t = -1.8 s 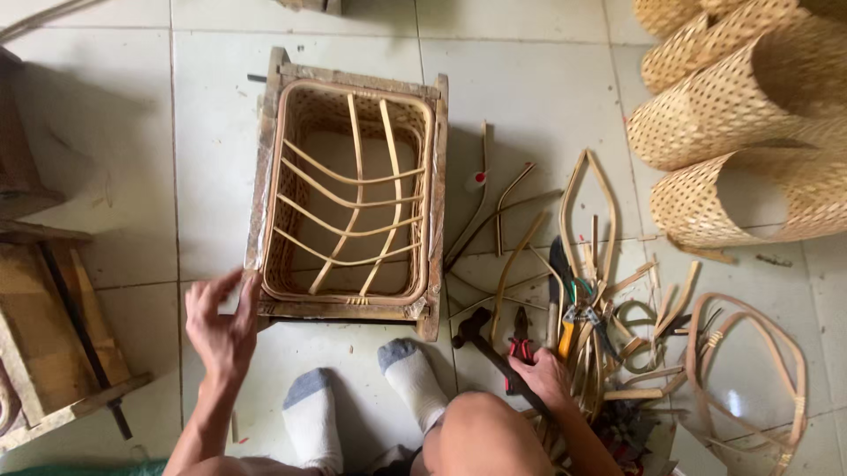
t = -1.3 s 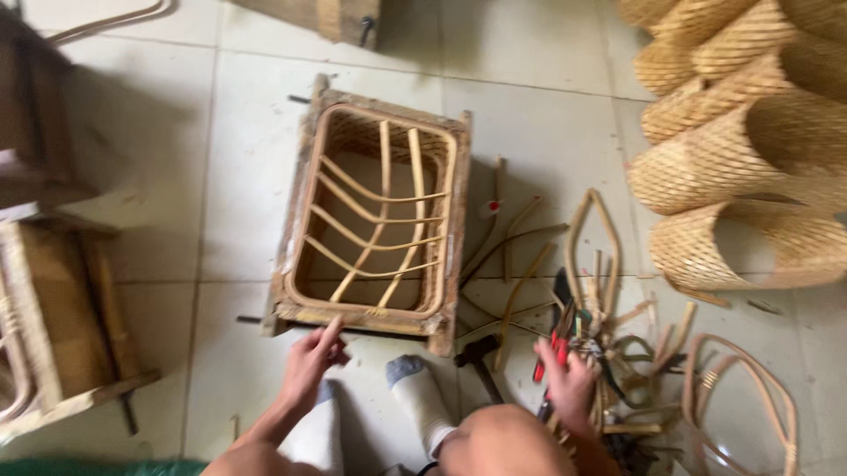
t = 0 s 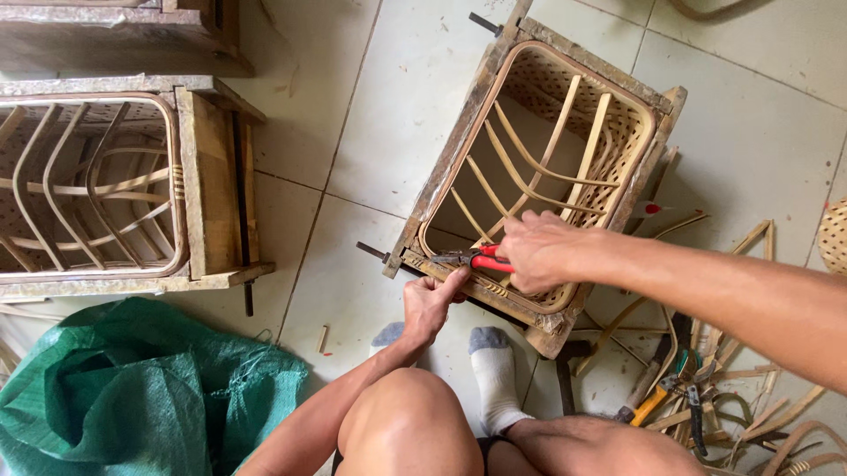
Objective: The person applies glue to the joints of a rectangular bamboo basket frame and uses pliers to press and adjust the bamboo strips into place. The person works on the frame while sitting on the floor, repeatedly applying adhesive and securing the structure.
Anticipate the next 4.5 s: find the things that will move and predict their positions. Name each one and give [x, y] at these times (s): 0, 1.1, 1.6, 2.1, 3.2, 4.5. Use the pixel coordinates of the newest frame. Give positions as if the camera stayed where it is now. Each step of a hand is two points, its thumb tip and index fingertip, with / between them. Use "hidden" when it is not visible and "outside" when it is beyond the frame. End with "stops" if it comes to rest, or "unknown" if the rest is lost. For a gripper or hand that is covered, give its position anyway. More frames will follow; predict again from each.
bamboo basket in wooden mold frame: [536, 178] [537, 181] [540, 177] [527, 183] [520, 206] [520, 201]
red-handled pliers: [479, 258] [464, 253] [500, 258] [644, 325] [646, 305] [646, 305]
glue bottle with red cap: [646, 210] [646, 210] [646, 210] [646, 210] [598, 101] [617, 62]
left hand: [461, 271]/[455, 296] [443, 258]/[441, 287] [443, 263]/[451, 286] [439, 237]/[410, 202] [496, 113]/[458, 75] [493, 114]/[463, 77]
right hand: [530, 270]/[512, 260] [503, 281]/[512, 279] [519, 286]/[531, 285] [626, 337]/[633, 347] [583, 124]/[604, 95] [611, 78]/[601, 71]

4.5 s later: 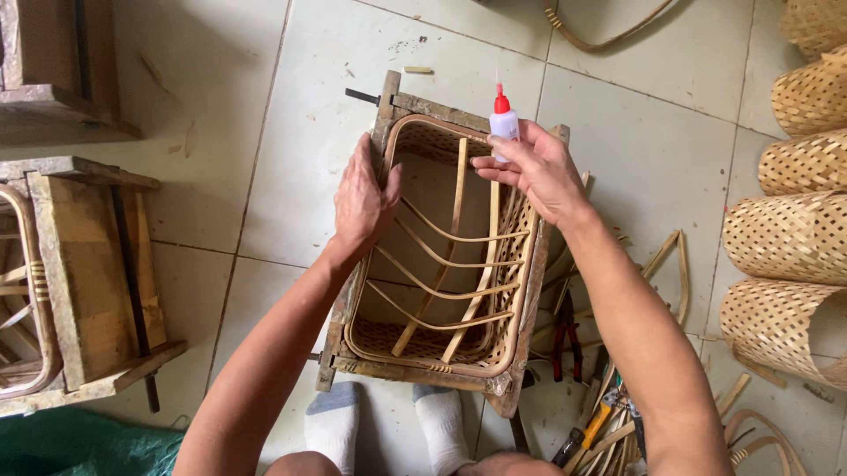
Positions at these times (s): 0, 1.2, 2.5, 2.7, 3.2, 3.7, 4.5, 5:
glue bottle with red cap: [503, 124] [477, 134] [552, 157] [571, 163] [586, 177] [546, 241] [540, 282] [531, 320]
left hand: [397, 169]/[361, 133] [392, 171]/[360, 133] [393, 170]/[364, 131] [393, 171]/[364, 132] [393, 170]/[362, 132] [359, 288]/[334, 249] [354, 332]/[334, 292] [357, 330]/[338, 291]
right hand: [499, 140]/[493, 128] [484, 143]/[487, 120] [553, 164]/[560, 144] [567, 174]/[579, 151] [577, 191]/[593, 168] [547, 240]/[540, 250] [539, 284]/[533, 294] [532, 319]/[526, 320]

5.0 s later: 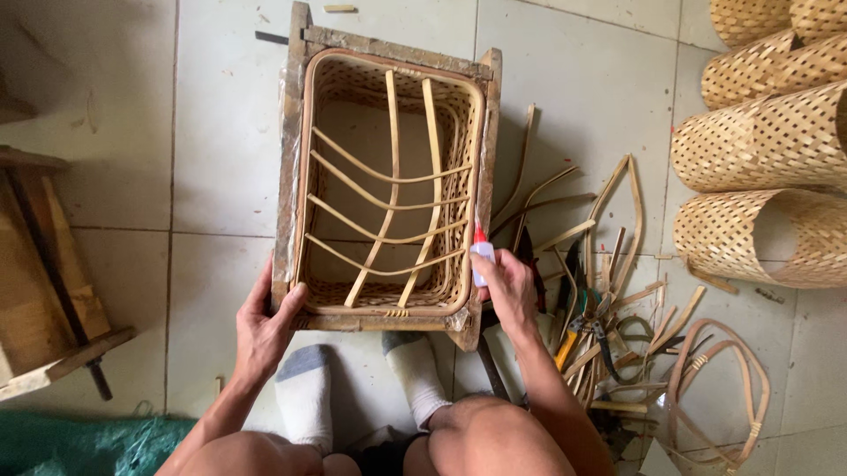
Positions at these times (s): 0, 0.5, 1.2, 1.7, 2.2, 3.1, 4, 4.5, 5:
glue bottle with red cap: [482, 258] [478, 265] [474, 308] [476, 349] [477, 330] [474, 328] [442, 331] [412, 332] [384, 337]
left hand: [300, 290]/[277, 254] [300, 293]/[277, 255] [300, 295]/[278, 257] [301, 294]/[281, 257] [313, 306]/[278, 257] [313, 308]/[278, 259] [311, 312]/[274, 260] [309, 312]/[272, 261] [260, 289]/[279, 268]
right hand: [480, 254]/[477, 259] [475, 265]/[475, 276] [470, 308]/[472, 319] [469, 352]/[470, 353] [477, 340]/[482, 310] [478, 340]/[480, 313] [446, 342]/[442, 317] [419, 340]/[413, 318] [389, 347]/[386, 324]

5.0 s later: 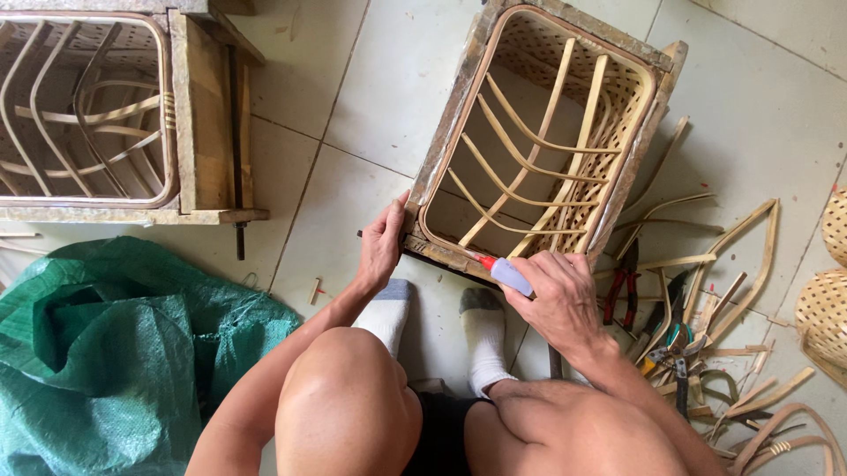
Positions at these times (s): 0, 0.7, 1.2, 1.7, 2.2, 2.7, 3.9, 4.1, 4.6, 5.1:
glue bottle with red cap: [507, 274] [484, 268] [495, 270] [477, 173] [455, 161] [463, 147] [512, 57] [505, 61] [509, 38] [531, 11]
right hand: [507, 285]/[513, 262] [482, 277]/[488, 256] [493, 280]/[497, 262] [489, 174]/[476, 154] [466, 152]/[453, 143] [471, 126]/[465, 119] [525, 38]/[515, 38] [521, 43]/[506, 42] [526, 18]/[516, 15] outside

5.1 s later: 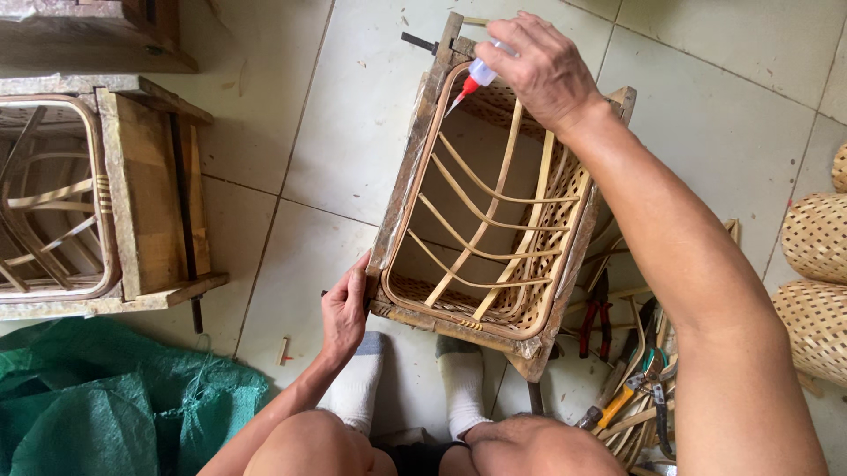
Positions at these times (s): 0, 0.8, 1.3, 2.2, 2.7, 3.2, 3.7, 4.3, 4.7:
glue bottle with red cap: [482, 71] [491, 31] [547, 98] [567, 102] [577, 104] [610, 119] [636, 166] [594, 206] [601, 188]
right hand: [499, 52]/[483, 52] [507, 14]/[505, 15] [545, 120]/[558, 90] [570, 115]/[578, 93] [583, 118]/[589, 98] [614, 129]/[620, 109] [625, 179]/[627, 179] [594, 203]/[589, 225] [603, 185]/[597, 203]

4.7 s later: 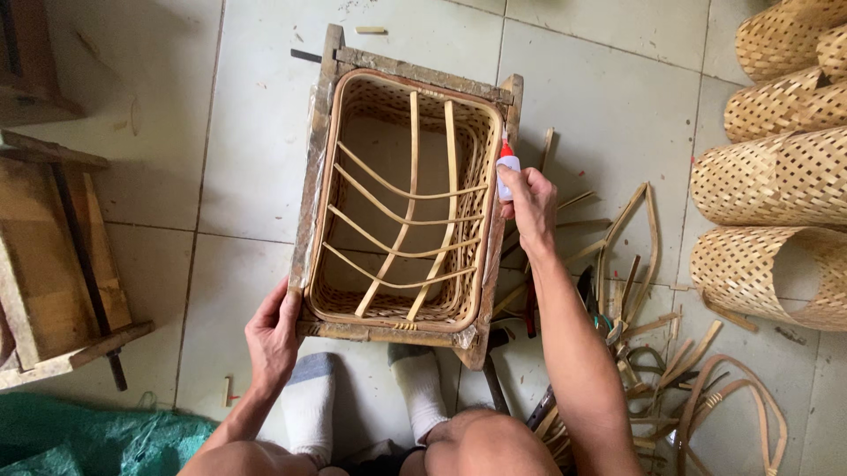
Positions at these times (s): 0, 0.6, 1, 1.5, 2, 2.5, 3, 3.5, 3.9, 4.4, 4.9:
glue bottle with red cap: [507, 173] [503, 230] [496, 234] [487, 285] [484, 337] [479, 368] [494, 353] [489, 352] [465, 348] [449, 349] [426, 347]
left hand: [292, 296]/[294, 278] [292, 294]/[295, 275] [292, 295]/[293, 277] [291, 297]/[292, 277] [293, 299]/[294, 279] [293, 298]/[295, 278] [335, 331]/[293, 271] [335, 329]/[295, 272] [332, 330]/[293, 273] stops
right hand: [507, 170]/[507, 188] [503, 228]/[500, 238] [495, 235]/[494, 249] [486, 283]/[484, 291] [482, 338]/[481, 346] [478, 368]/[478, 370] [491, 365]/[503, 335] [491, 363]/[496, 337] [469, 359]/[468, 332] [454, 361]/[451, 336] [432, 357]/[428, 334]

